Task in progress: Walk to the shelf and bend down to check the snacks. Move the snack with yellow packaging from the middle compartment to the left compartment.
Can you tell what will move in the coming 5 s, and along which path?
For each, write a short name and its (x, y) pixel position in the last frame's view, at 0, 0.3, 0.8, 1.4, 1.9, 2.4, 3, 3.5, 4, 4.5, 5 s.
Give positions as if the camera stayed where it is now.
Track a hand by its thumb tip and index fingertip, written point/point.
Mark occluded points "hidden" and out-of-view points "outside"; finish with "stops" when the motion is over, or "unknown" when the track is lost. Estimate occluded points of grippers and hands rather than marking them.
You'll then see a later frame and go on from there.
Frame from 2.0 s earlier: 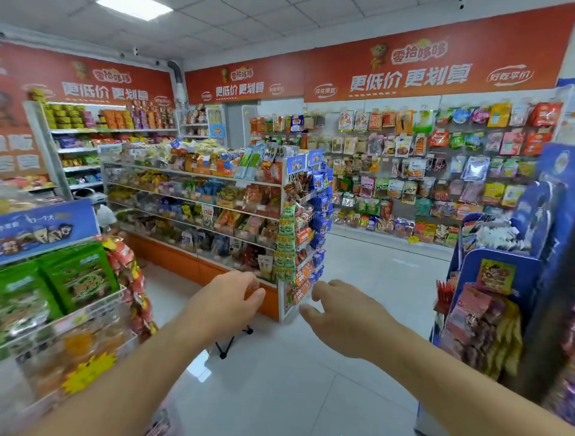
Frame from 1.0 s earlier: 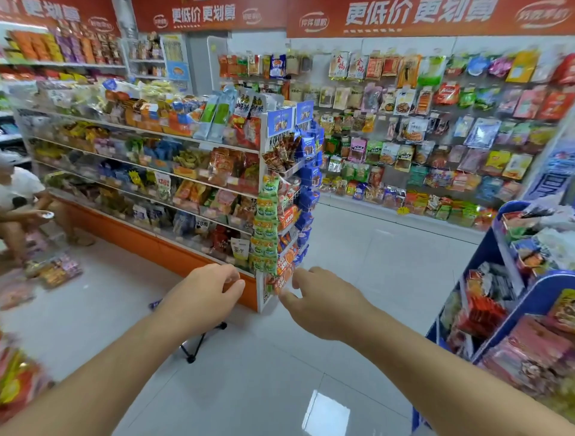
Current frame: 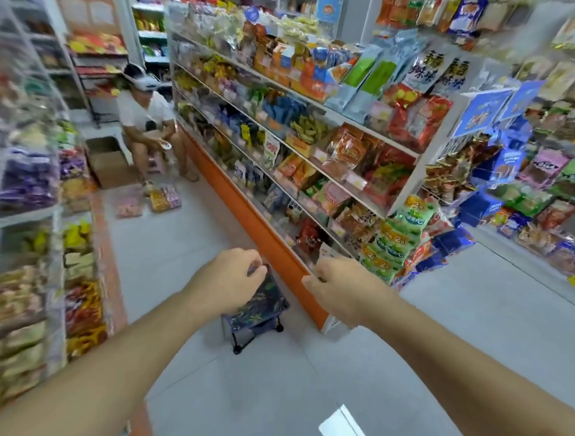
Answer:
purple and white wrapped candy: hidden hidden hidden hidden hidden hidden hidden hidden (72, 304) (86, 315) (91, 337)
purple and white wrapped candy: hidden hidden hidden hidden hidden hidden hidden hidden hidden (96, 310) (87, 349)
left hand: (265, 264)/(262, 268) (199, 244)/(200, 248) (102, 257)/(100, 260) (45, 288)/(45, 294) (67, 311)/(69, 316) (98, 344)/(86, 352) (129, 321)/(118, 328) (115, 319)/(105, 323) (100, 329)/(92, 331) (99, 327)/(89, 328) (89, 348)/(77, 352)
right hand: (304, 272)/(321, 283) (235, 236)/(250, 241) (124, 234)/(136, 234) (39, 268)/(50, 265) (76, 294)/(77, 292) (96, 331)/(85, 336) (130, 312)/(122, 315) (98, 303)/(81, 303) (74, 302)/(70, 305) (88, 311)/(87, 311) (84, 334)/(81, 337)

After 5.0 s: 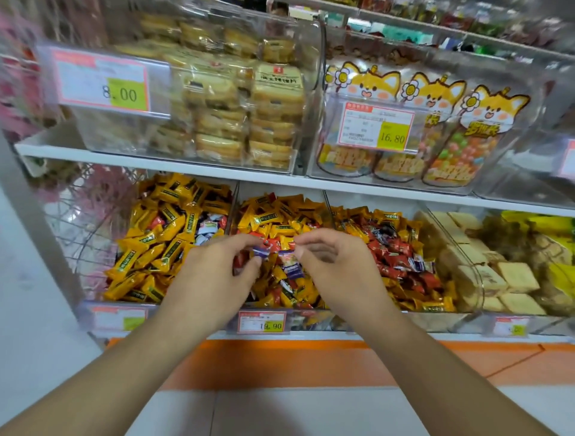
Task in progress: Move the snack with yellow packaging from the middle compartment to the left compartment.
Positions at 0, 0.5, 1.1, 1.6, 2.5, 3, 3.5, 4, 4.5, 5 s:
purple and white wrapped candy: hidden hidden hidden hidden (405, 241) (346, 252) hidden hidden hidden hidden
purple and white wrapped candy: hidden hidden hidden hidden (388, 243) (319, 252) hidden hidden hidden hidden
purple and white wrapped candy: hidden hidden hidden hidden hidden hidden hidden (404, 263) (393, 241) hidden
left hand: (261, 255)/(263, 237) (299, 272)/(308, 251) (304, 278)/(312, 266) (306, 277)/(316, 247) (352, 277)/(360, 244) (322, 253)/(321, 255) (330, 272)/(339, 236) (352, 282)/(359, 243) (345, 271)/(348, 249) (313, 266)/(316, 227)
right hand: (298, 249)/(294, 242) (378, 258)/(366, 241) (367, 246)/(364, 240) (363, 251)/(356, 228) (404, 242)/(401, 236) (345, 257)/(341, 246) (398, 250)/(385, 233) (400, 264)/(395, 255) (399, 235)/(401, 235) (403, 243)/(396, 236)

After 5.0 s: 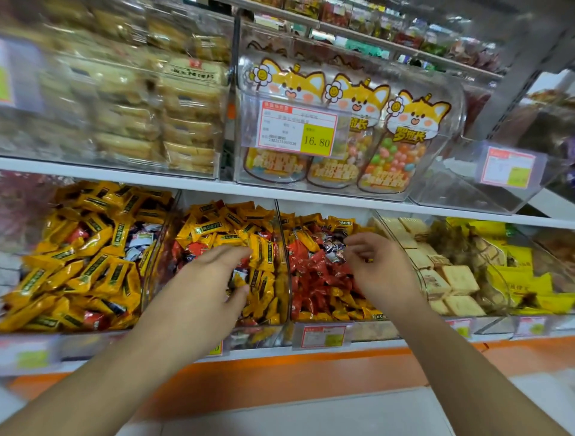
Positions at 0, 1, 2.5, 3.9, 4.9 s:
left hand: (251, 279)/(255, 237) (283, 284)/(291, 261) (291, 301)/(299, 255) (273, 279)/(271, 262) (295, 284)/(300, 244)
right hand: (350, 250)/(343, 243) (345, 240)/(346, 239) (322, 270)/(312, 252) (275, 265)/(280, 265) (339, 248)/(334, 244)

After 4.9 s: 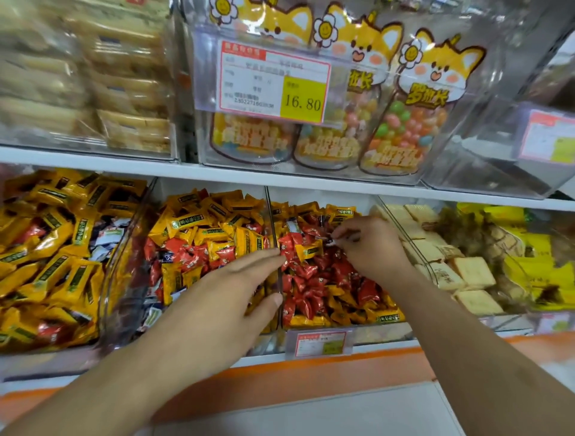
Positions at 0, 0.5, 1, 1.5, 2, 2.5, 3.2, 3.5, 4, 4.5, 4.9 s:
purple and white wrapped candy: (331, 242) (333, 240) (340, 245) (339, 243) (294, 248) hidden hidden hidden hidden hidden hidden
purple and white wrapped candy: hidden hidden hidden hidden hidden hidden (322, 235) (323, 231) (326, 232) (264, 239) hidden
left hand: (284, 287)/(291, 239) (283, 293)/(290, 242) (282, 293)/(289, 242) (281, 293)/(290, 243) (265, 272)/(260, 228) (210, 259)/(217, 222) (285, 293)/(294, 240) (281, 297)/(291, 241) (281, 298)/(291, 242) (271, 271)/(263, 233) (198, 257)/(197, 210)
right hand: (338, 241)/(333, 236) (331, 245)/(329, 223) (339, 250)/(337, 237) (339, 249)/(340, 239) (291, 256)/(296, 242) (269, 234)/(263, 221) (342, 236)/(339, 233) (314, 232)/(314, 215) (329, 231)/(326, 223) (272, 237)/(270, 226) (266, 231)/(257, 216)

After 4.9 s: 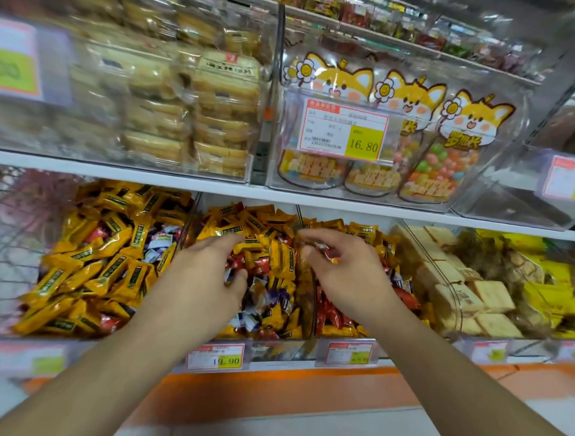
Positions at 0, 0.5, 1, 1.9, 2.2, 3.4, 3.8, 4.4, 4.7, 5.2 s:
purple and white wrapped candy: hidden (319, 245) (334, 246) hidden hidden hidden hidden hidden hidden hidden
purple and white wrapped candy: hidden hidden hidden (398, 275) (394, 274) (296, 270) hidden hidden hidden hidden
left hand: (249, 265)/(248, 223) (315, 298)/(319, 247) (304, 287)/(308, 250) (328, 298)/(329, 247) (325, 302)/(327, 250) (289, 265)/(299, 253) (255, 269)/(262, 237) (327, 293)/(336, 253) unknown
right hand: (307, 245)/(298, 231) (318, 248)/(317, 236) (335, 243)/(331, 239) (392, 277)/(386, 262) (389, 280)/(388, 267) (311, 272)/(317, 265) (303, 268)/(295, 259) (353, 246)/(360, 233) (356, 255)/(359, 255) (374, 248)/(377, 253)

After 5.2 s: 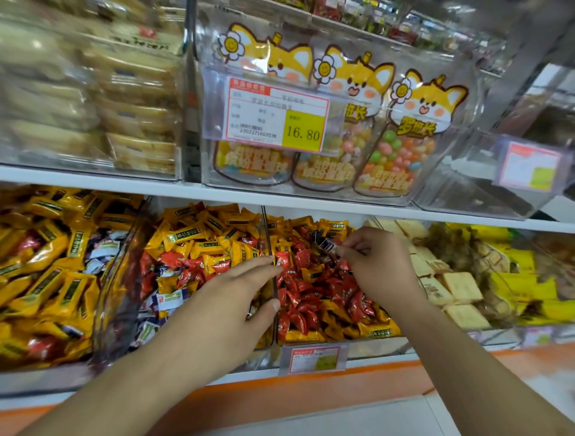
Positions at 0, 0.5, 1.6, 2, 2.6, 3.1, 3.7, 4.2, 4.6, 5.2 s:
purple and white wrapped candy: (325, 245) (267, 273) hidden hidden hidden hidden hidden hidden hidden hidden
purple and white wrapped candy: hidden hidden (331, 247) (343, 234) hidden hidden hidden hidden hidden hidden
purple and white wrapped candy: hidden hidden hidden hidden hidden hidden (334, 247) (341, 262) hidden hidden
left hand: (282, 293)/(290, 250) (275, 273)/(272, 269) (270, 324)/(274, 277) (280, 304)/(289, 252) (250, 290)/(262, 241) (285, 291)/(295, 243) (263, 290)/(276, 239) (255, 306)/(273, 266) (383, 291)/(392, 270) (372, 284)/(374, 273)
right hand: (340, 246)/(343, 250) (293, 275)/(303, 276) (329, 251)/(326, 236) (338, 239)/(343, 227) (298, 256)/(294, 236) (318, 238)/(315, 230) (346, 247)/(346, 245) (358, 275)/(345, 261) (426, 283)/(404, 258) (426, 281)/(411, 256)

